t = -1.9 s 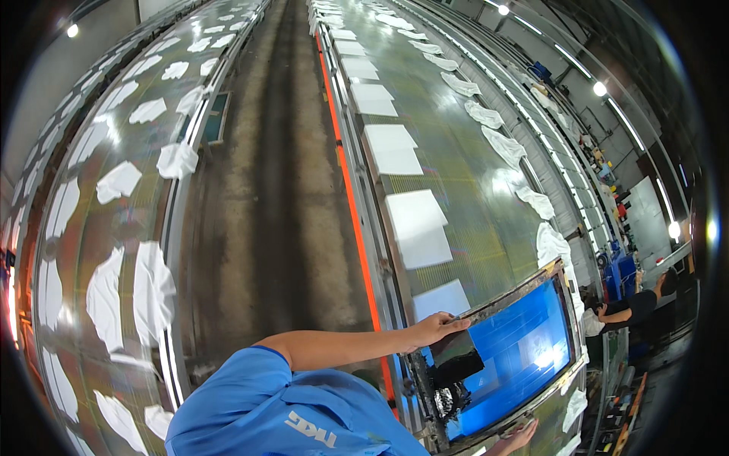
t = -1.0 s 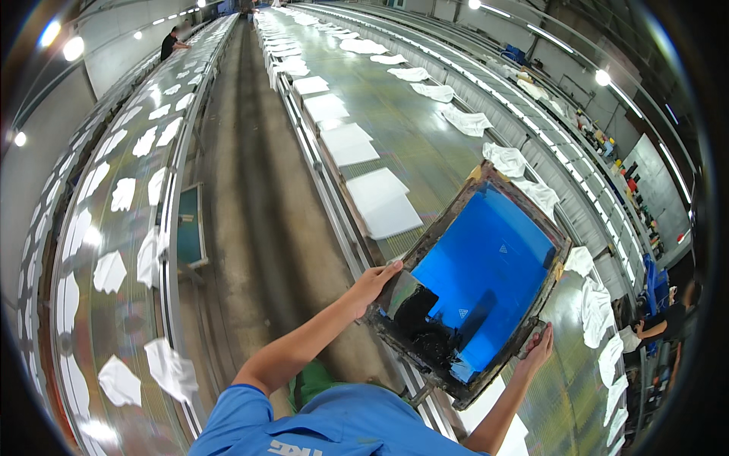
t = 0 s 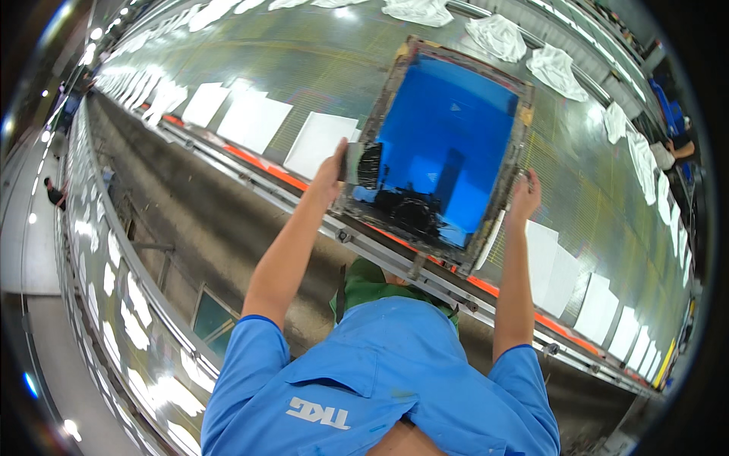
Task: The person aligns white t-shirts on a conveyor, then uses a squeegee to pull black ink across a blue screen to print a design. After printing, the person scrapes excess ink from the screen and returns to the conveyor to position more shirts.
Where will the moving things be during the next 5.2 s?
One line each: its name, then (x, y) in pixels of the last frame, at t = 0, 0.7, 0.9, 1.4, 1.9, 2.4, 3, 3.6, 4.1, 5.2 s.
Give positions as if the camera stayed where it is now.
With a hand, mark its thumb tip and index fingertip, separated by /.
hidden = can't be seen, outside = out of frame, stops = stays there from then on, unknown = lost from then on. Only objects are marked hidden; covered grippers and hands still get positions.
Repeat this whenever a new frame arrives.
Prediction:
blue printing screen frame: (439, 154) (409, 153) (407, 155) (398, 169) (394, 166) (391, 165) (395, 157) (403, 148) (415, 135) (645, 336)
ink-stained squeegee: (363, 164) (336, 169) (334, 173) (325, 177) (328, 174) (324, 173) (328, 174) (329, 170) hidden hidden
left hand: (343, 141)/(358, 153) (319, 140)/(334, 149) (315, 144)/(331, 151) (304, 142)/(321, 151) (307, 142)/(323, 151) (306, 139)/(321, 150) (309, 144)/(321, 150) (308, 145)/(321, 155) (326, 124)/(340, 141) (606, 350)/(601, 360)
right hand: (524, 177)/(528, 169) (489, 180)/(494, 176) (491, 183)/(495, 179) (419, 189)/(428, 173) (375, 192)/(389, 175) (373, 190)/(387, 175) (371, 188)/(384, 174) (467, 172)/(473, 169) (476, 153)/(479, 148) unknown

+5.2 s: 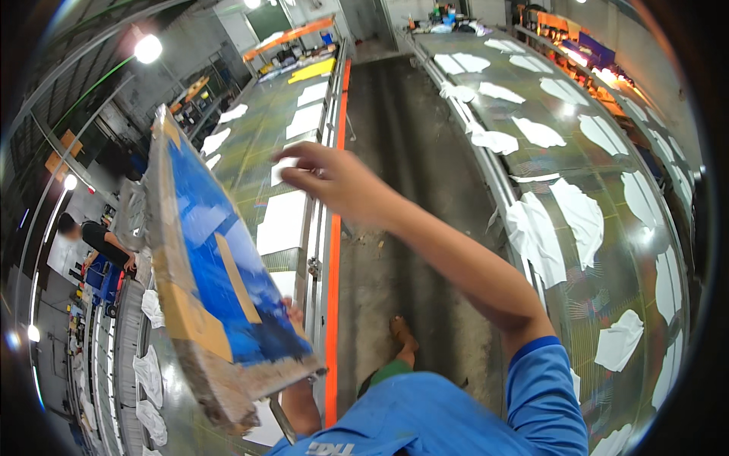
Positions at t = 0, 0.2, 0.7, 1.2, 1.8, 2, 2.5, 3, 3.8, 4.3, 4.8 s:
blue printing screen frame: (222, 268) (185, 219) (225, 106) (271, 53) (306, 26) (304, 31) (310, 27) (295, 27) (296, 25) (302, 18) (303, 14)
long screwdriver with red and black handle: hidden hidden hidden hidden hidden hidden hidden (332, 34) (318, 49) (313, 30) (315, 24)
left hand: (270, 311)/(282, 305) (250, 240)/(262, 230) (266, 115)/(273, 112) (299, 75)/(305, 72) (323, 42)/(328, 42) (316, 43)/(322, 43) (318, 38)/(323, 38) (301, 37)/(305, 37) (298, 36)/(300, 37) (294, 31)/(295, 31) (297, 24)/(295, 25)
right hand: (286, 178)/(282, 167) (404, 212)/(398, 210) (465, 296)/(466, 296) (365, 103)/(359, 107) (341, 60)/(339, 62) (362, 68)/(362, 71) (387, 90)/(387, 91) (364, 76)/(363, 79) (321, 65)/(322, 66) (320, 47)/(318, 49) (325, 39)/(323, 41)

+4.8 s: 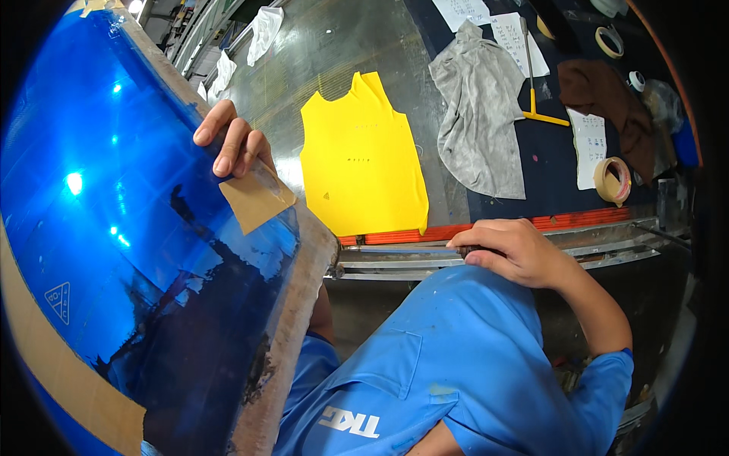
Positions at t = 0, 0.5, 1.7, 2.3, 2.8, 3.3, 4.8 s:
blue printing screen frame: (125, 251) (118, 238) (110, 223) (104, 221) (103, 219) (106, 222) (179, 257)
long screwdriver with red and black handle: (456, 250) (448, 236) (371, 219) (349, 220) (331, 219) (323, 159) (299, 399)
left hand: (189, 158)/(196, 139) (179, 155)/(190, 139) (176, 152)/(185, 147) (171, 148)/(179, 150) (172, 154)/(179, 148) (184, 157)/(185, 148) (216, 178)/(225, 159)
right hand: (470, 261)/(458, 246) (458, 246)/(446, 239) (414, 222)/(421, 240) (403, 246)/(407, 241) (394, 253)/(401, 238) (426, 190)/(420, 195) (406, 409)/(370, 379)

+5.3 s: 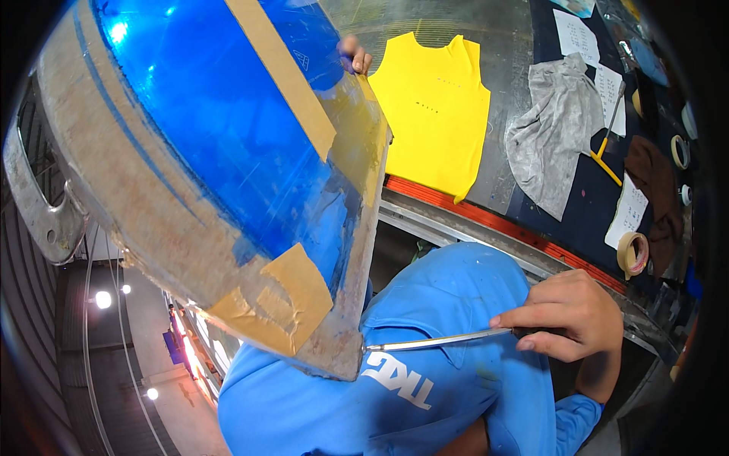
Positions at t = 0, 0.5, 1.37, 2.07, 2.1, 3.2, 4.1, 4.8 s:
blue printing screen frame: (222, 131) (213, 141) (208, 128) (297, 88) (303, 86) (485, 139) (385, 138) hidden
ink-stained squeegee: hidden hidden hidden hidden hidden (404, 151) (374, 160) hidden
long screwdriver with red and black handle: (481, 334) (478, 333) (470, 319) (656, 188) (661, 192) (659, 203) (659, 203) hidden
left hand: (315, 61)/(343, 50) (307, 55)/(335, 43) (298, 58)/(325, 47) (311, 113)/(329, 124) (315, 114)/(333, 126) (393, 131)/(409, 138) (299, 181)/(300, 176) (299, 278)/(301, 281)
right hand: (520, 349)/(503, 325) (524, 324)/(494, 329) (530, 342)/(499, 307) (641, 209)/(656, 196) (644, 209)/(660, 197) (568, 225)/(573, 217) (310, 252)/(314, 247) (202, 216)/(202, 219)

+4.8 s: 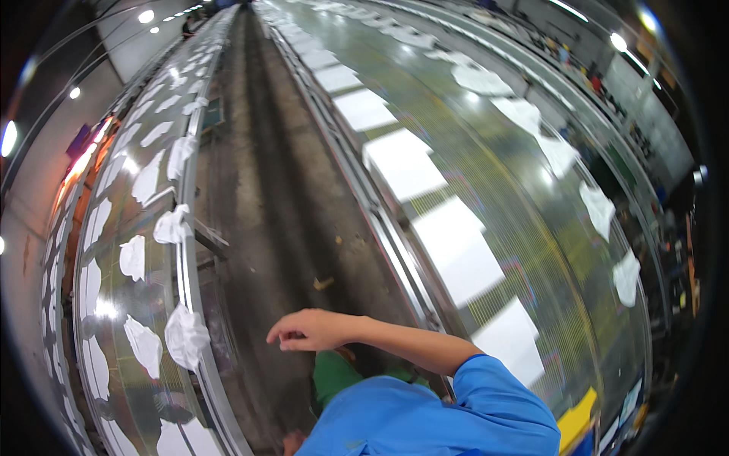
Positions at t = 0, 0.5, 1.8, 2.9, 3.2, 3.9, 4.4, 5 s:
left hand: (303, 427)/(300, 428) (254, 291)/(255, 297) (227, 130)/(228, 139) (228, 90)/(228, 94) (235, 69)/(234, 72) (233, 65)/(233, 67) (237, 44)/(237, 46) (234, 47)/(233, 49)
right hand: (291, 345)/(279, 338) (363, 273)/(364, 277) (289, 120)/(292, 123) (217, 28)/(211, 33) (220, 25)/(214, 30) (234, 22)/(233, 23) (227, 24)/(227, 26) (231, 20)/(231, 22)

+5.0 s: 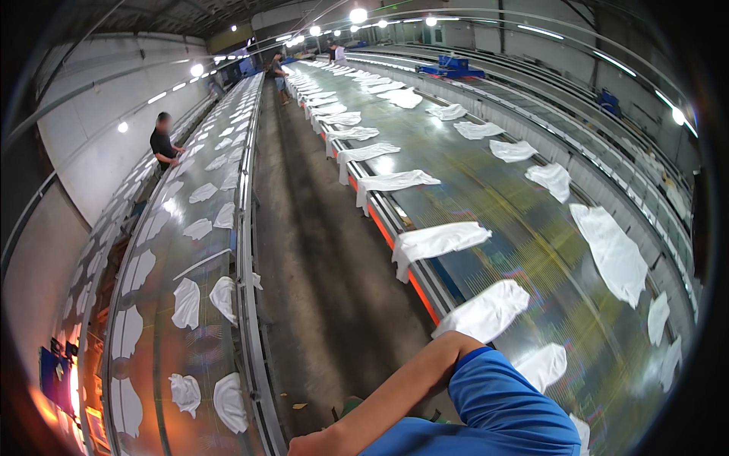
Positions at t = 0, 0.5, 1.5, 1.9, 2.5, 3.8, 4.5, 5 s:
white t-shirt: (338, 119) (338, 119) (338, 119) (338, 119) (337, 115) (325, 110) (320, 104) (317, 99)
left hand: (326, 438)/(325, 439) (295, 314)/(295, 317) (272, 214)/(273, 218) (274, 164)/(274, 168) (316, 121)/(317, 122) (321, 110)/(321, 109) (319, 96)/(321, 100) (307, 91)/(310, 95)
right hand: outside (257, 267)/(248, 273) (270, 143)/(267, 145) (294, 127)/(294, 128) (324, 115)/(324, 117) (322, 110)/(324, 112) (327, 101)/(327, 105) (316, 90)/(319, 94)

